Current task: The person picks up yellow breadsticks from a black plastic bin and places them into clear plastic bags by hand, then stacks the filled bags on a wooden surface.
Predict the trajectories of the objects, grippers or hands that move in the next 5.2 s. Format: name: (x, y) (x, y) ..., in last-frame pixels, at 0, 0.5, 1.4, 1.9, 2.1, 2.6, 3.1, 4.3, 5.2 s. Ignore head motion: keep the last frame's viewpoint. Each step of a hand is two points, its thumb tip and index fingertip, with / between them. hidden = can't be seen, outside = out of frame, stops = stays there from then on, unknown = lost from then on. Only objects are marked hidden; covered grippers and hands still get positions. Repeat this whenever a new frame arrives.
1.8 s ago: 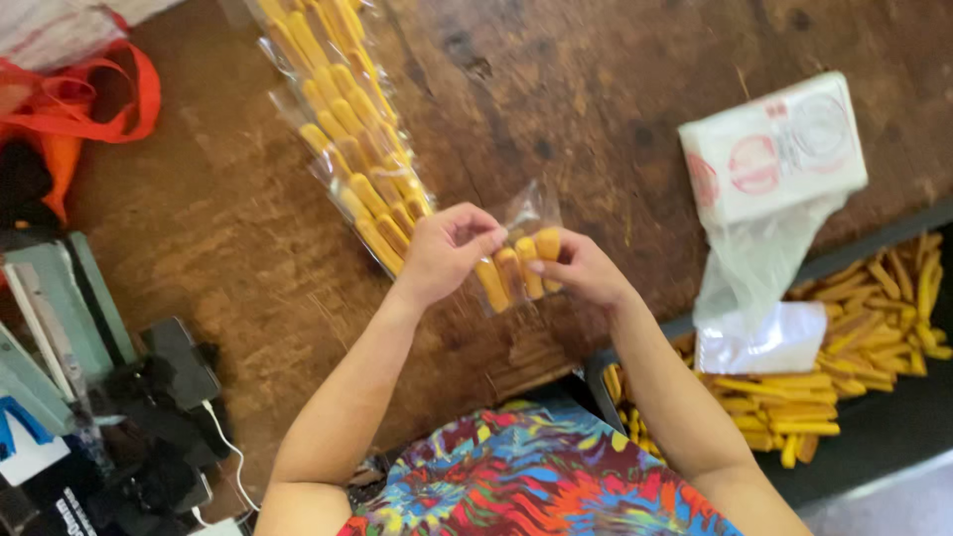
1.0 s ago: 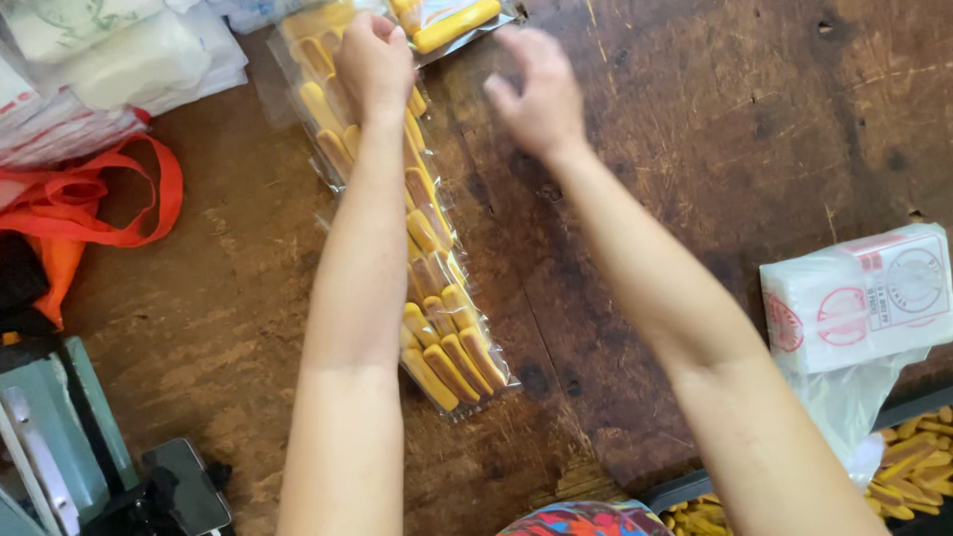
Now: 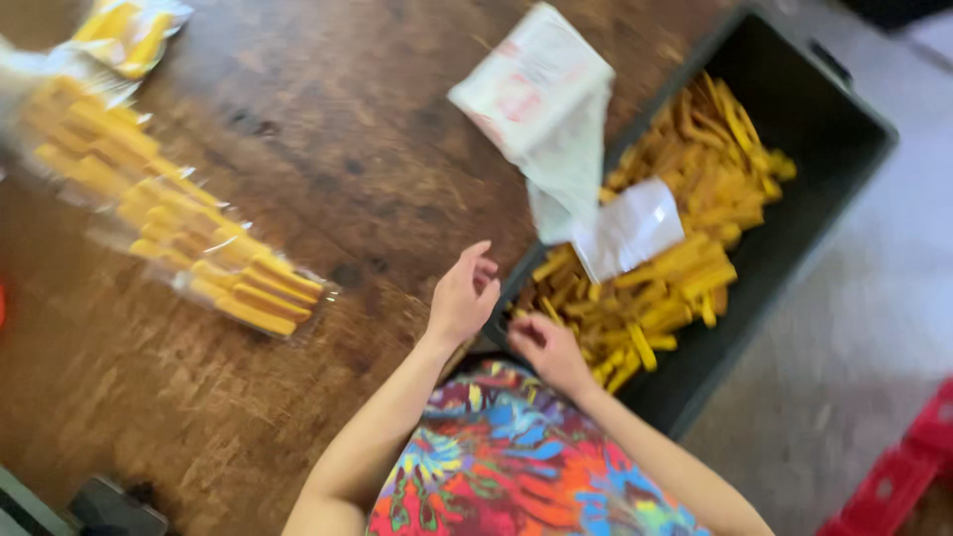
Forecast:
clear plastic bag: hidden hidden (729, 327) (718, 317) (731, 332) (702, 342) (676, 335) (577, 300) (639, 288)
left hand: (491, 278)/(481, 240) (637, 278)/(661, 259) (724, 285)/(709, 294) (679, 319)/(664, 308) (661, 317)/(653, 325) (669, 333)/(653, 345) (669, 346)/(657, 340) (539, 314)/(556, 286) (624, 307)/(649, 285)
right hand: (513, 333)/(513, 326) (681, 382)/(679, 372) (718, 344)/(774, 329) (768, 355)/(755, 348) (761, 363)/(751, 359) (778, 380)/(781, 378) (687, 364)/(691, 377) (595, 345)/(594, 342) (691, 379)/(679, 344)

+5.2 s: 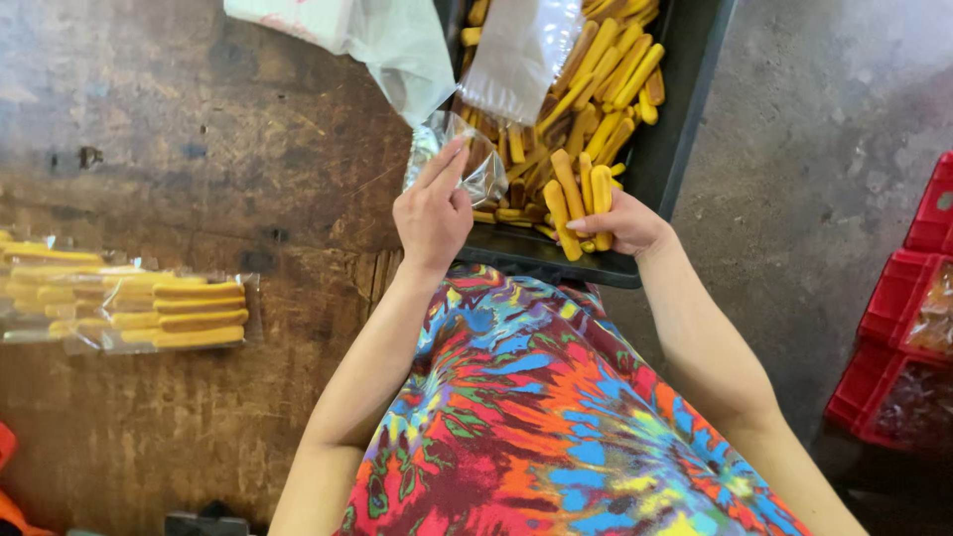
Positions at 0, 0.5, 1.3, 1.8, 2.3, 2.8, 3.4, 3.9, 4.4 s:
clear plastic bag: (459, 161) (547, 165) (555, 195) (572, 213) (586, 178) (472, 196) (245, 294) (76, 385) (104, 355)
bunch of yellow breadsticks: (581, 201) (580, 231) (552, 208) (565, 222) (577, 193) (472, 213) (256, 297) (80, 389) (107, 353)
left hand: (454, 189)/(466, 153) (541, 227)/(573, 183) (525, 228)/(548, 175) (542, 241)/(543, 145) (561, 220)/(565, 158) (480, 209)/(475, 181) (281, 266)/(289, 257) (128, 335)/(143, 332) (255, 295)/(183, 305)
right hand: (573, 226)/(556, 194) (555, 245)/(549, 217) (566, 221)/(542, 219) (615, 182)/(638, 190) (580, 206)/(563, 176) (517, 216)/(508, 191) (332, 216)/(338, 216) (175, 277)/(184, 273) (345, 248)/(347, 245)

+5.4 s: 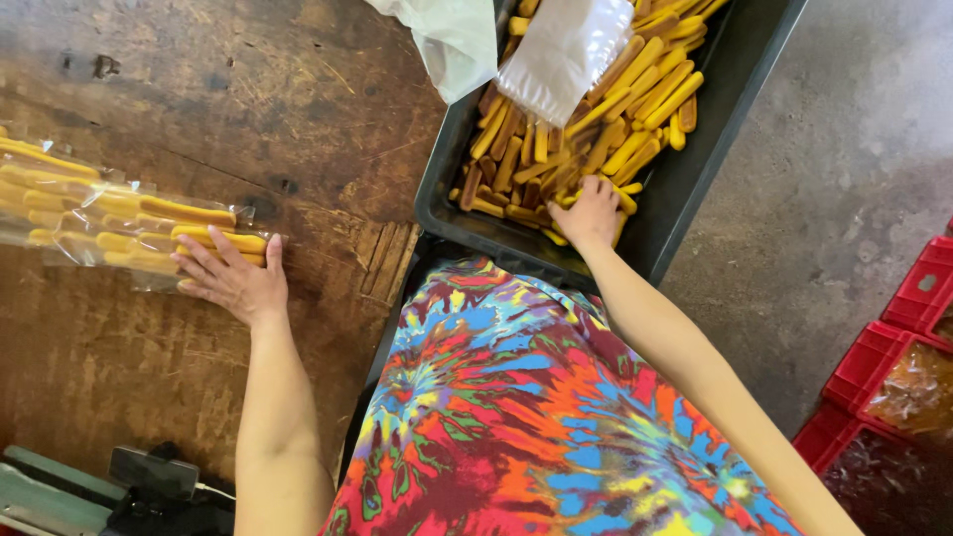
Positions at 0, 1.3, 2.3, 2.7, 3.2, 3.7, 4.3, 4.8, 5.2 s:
clear plastic bag: (573, 167) (602, 229) (495, 191) (553, 196) (537, 197) (491, 201) (509, 158) (482, 193) (504, 182)
bunch of yellow breadsticks: hidden hidden (582, 200) (582, 206) (529, 206) (489, 197) (506, 165) (479, 193) (498, 188)
left hand: (280, 238)/(205, 225) (576, 250)/(555, 248) (445, 215)/(449, 172) (538, 211)/(546, 164) (521, 223)/(527, 163) (475, 231)/(479, 175) (497, 206)/(497, 164) (471, 223)/(464, 172) (495, 211)/(485, 154)
right hand: (554, 208)/(586, 184) (576, 249)/(581, 251) (587, 200)/(596, 188) (603, 217)/(621, 220) (592, 185)/(597, 187) (578, 159)/(593, 159) (578, 199)/(592, 183) (561, 208)/(566, 188) (581, 213)/(602, 199)

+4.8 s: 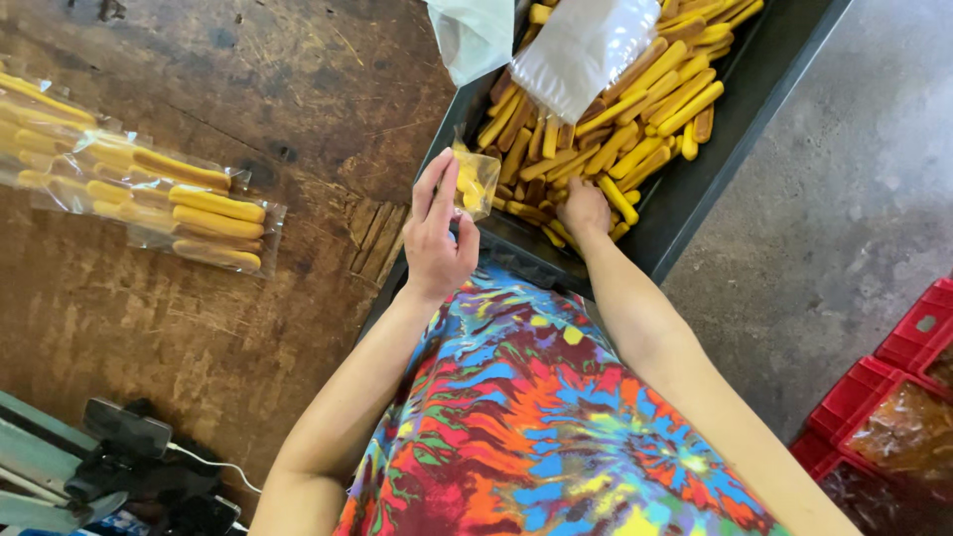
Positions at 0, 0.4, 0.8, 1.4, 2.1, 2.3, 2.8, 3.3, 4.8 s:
clear plastic bag: (472, 182) (495, 171) (537, 144) (573, 180) (581, 275) (577, 281) (569, 271) (521, 235) (204, 224)
bunch of yellow breadsticks: (469, 182) (489, 177) (525, 137) (567, 179) (580, 299) (574, 303) (573, 297) (532, 251) (212, 221)
single yellow breadstick: hidden (548, 193) (568, 179) (572, 203) (575, 231) (558, 241) (531, 285) (478, 255) hidden
left hand: (459, 211)/(455, 159) (486, 201)/(477, 141) (550, 229)/(562, 185) (559, 214)/(563, 142) (567, 289)/(580, 273) (557, 297)/(569, 282) (559, 299)/(560, 286) (509, 262)/(512, 248) (208, 224)/(126, 242)
right hand: (561, 202)/(568, 183) (573, 210)/(595, 197) (588, 212)/(593, 194) (571, 218)/(562, 191) (634, 251)/(643, 215) (601, 265)/(599, 217) (620, 242)/(641, 259) (576, 214)/(571, 198) (319, 262)/(312, 248)

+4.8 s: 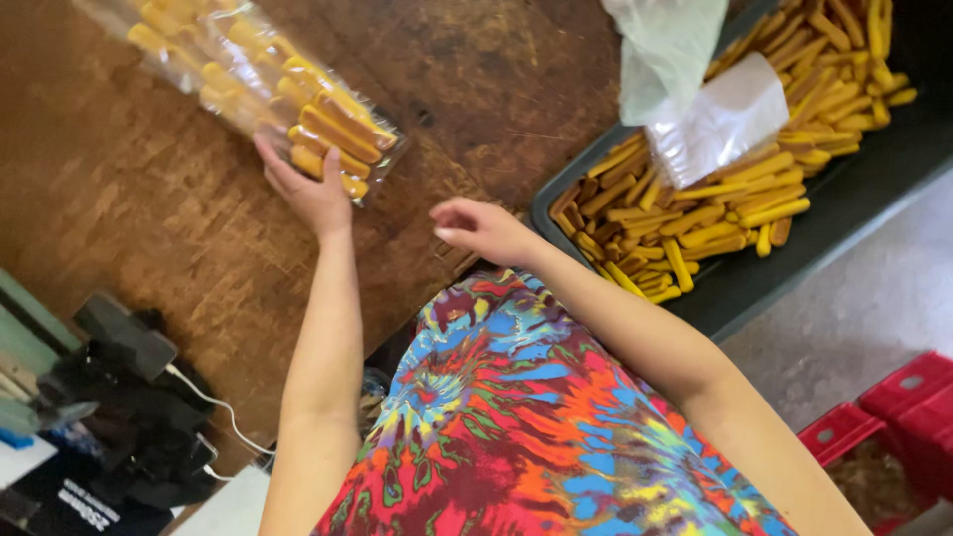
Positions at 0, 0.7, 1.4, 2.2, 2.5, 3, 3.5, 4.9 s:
clear plastic bag: (325, 149) (324, 141) (344, 158) stops
clear plastic bag: hidden hidden (822, 150) (732, 288) (692, 287) (673, 238) (654, 226) (768, 256)
bunch of yellow breadsticks: (334, 149) (339, 145) (359, 164) stops
bunch of yellow breadsticks: hidden hidden hidden hidden hidden hidden (739, 234) (696, 320)
left hand: (335, 152)/(254, 140) (320, 149)/(258, 141) (315, 159)/(246, 175) (682, 260)/(676, 253) (674, 252)/(651, 263) (695, 278)/(705, 277) (616, 232)/(644, 211) (690, 313)/(750, 306)
right hand: (447, 233)/(439, 217) (689, 190)/(686, 200) (799, 180)/(807, 181) (816, 288)/(804, 285) (773, 285)/(789, 277) (693, 274)/(712, 283) (716, 225)/(746, 248) (694, 308)/(682, 295)

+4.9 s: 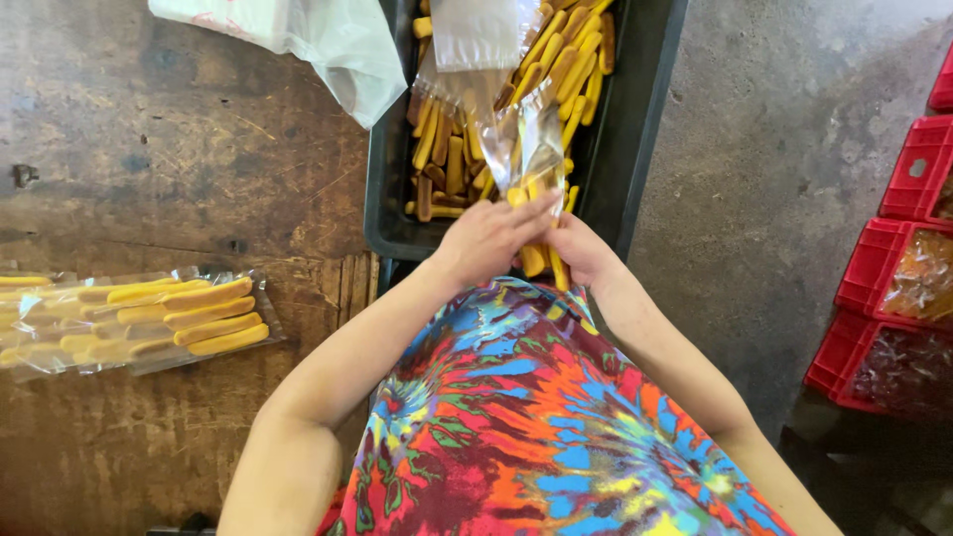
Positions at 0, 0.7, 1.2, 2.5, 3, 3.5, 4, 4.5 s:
clear plastic bag: (526, 149) (497, 146) (552, 217) (398, 242) (290, 289) (238, 305) (170, 302) (178, 314)
bunch of yellow breadsticks: (538, 238) (502, 150) (542, 238) (401, 256) (299, 282) (246, 297) (181, 297) (190, 311)
left hand: (509, 243)/(545, 202) (500, 187)/(484, 111) (534, 266)/(541, 216) (386, 227)/(397, 227) (265, 333)/(267, 329) (221, 348)/(215, 355) (81, 317)/(77, 311) (83, 329)/(75, 318)
right hand: (523, 231)/(514, 224) (524, 233)/(521, 192) (606, 172)/(613, 165) (415, 173)/(436, 153) (300, 247)/(296, 228) (304, 287)/(302, 266) (346, 278)/(344, 267) (451, 88)/(459, 108)

